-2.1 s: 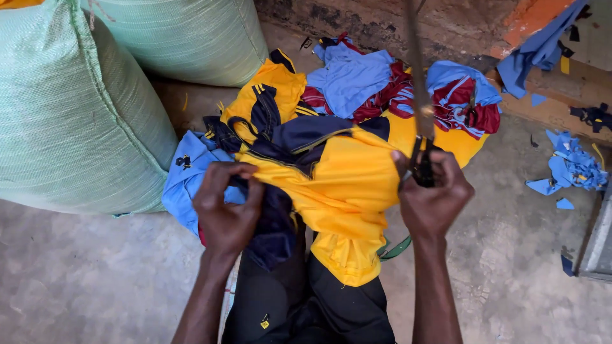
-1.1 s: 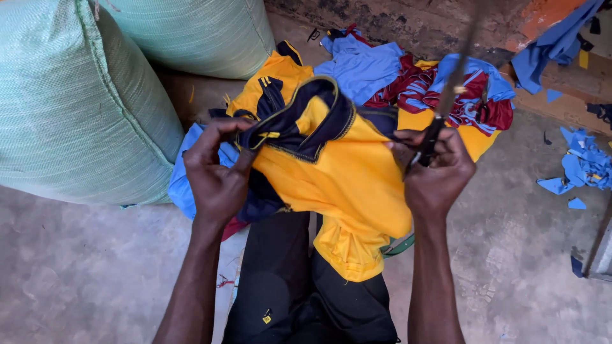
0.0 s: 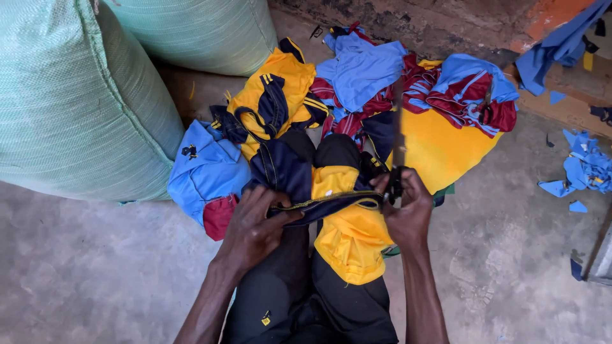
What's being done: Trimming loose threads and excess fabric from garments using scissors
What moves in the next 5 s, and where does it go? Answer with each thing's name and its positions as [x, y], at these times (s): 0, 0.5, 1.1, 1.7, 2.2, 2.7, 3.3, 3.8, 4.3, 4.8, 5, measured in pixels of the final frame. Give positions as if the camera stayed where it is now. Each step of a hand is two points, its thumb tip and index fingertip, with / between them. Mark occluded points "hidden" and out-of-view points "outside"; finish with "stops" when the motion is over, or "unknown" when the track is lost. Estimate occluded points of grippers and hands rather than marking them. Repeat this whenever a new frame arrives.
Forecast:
large black-handled scissors: [399, 153] [413, 161] [401, 202] [414, 231] [411, 234] [412, 231] [414, 224] [399, 202] [392, 187] [532, 135] [449, 120]
yellow jersey with navy collar: [335, 210] [338, 213] [341, 211] [349, 217] [348, 220] [349, 220] [346, 206] [334, 186] [332, 190] [327, 207] [323, 187]
left hand: [281, 216]/[303, 216] [279, 212]/[291, 212] [324, 189]/[330, 178] [335, 177]/[337, 179] [337, 187]/[336, 186] [347, 176]/[347, 163] [290, 160]/[306, 153] [371, 287]/[370, 237] [328, 199]/[331, 214] [261, 181]/[250, 147] [253, 160]/[255, 142]
right hand: [378, 198]/[385, 184] [387, 208]/[393, 196] [401, 251]/[424, 241] [434, 279]/[457, 259] [447, 280]/[454, 257] [452, 280]/[453, 255] [426, 264]/[439, 258] [387, 244]/[396, 236] [363, 251]/[389, 226] [449, 184]/[467, 193] [428, 170]/[447, 165]

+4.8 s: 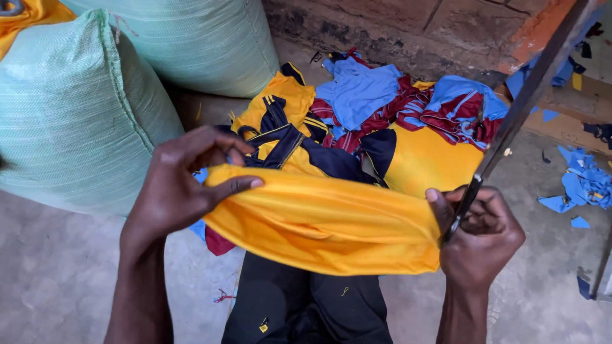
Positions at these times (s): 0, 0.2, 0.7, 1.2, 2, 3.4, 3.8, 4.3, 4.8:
large black-handled scissors: [501, 143] [431, 133] [350, 209] [341, 207] [398, 201] [362, 198] [361, 199] [359, 205] [355, 201]
yellow jersey with navy collar: [320, 210] [318, 195] [308, 197] [305, 201] [326, 177] [322, 191] stops
left hand: [261, 185]/[252, 155] [255, 171]/[257, 154] [261, 185]/[255, 173] [270, 202]/[263, 176] [322, 137]/[312, 107] [293, 155]/[295, 164] [285, 173]/[270, 192] [297, 145]/[295, 150] [290, 145]/[290, 154]
right hand: [432, 190]/[449, 198] [414, 179]/[431, 174] [368, 250]/[373, 241] [359, 248]/[367, 233] [400, 241]/[413, 233] [379, 240]/[388, 227] [368, 239]/[384, 230] [373, 243]/[386, 236] [394, 247]/[390, 226]

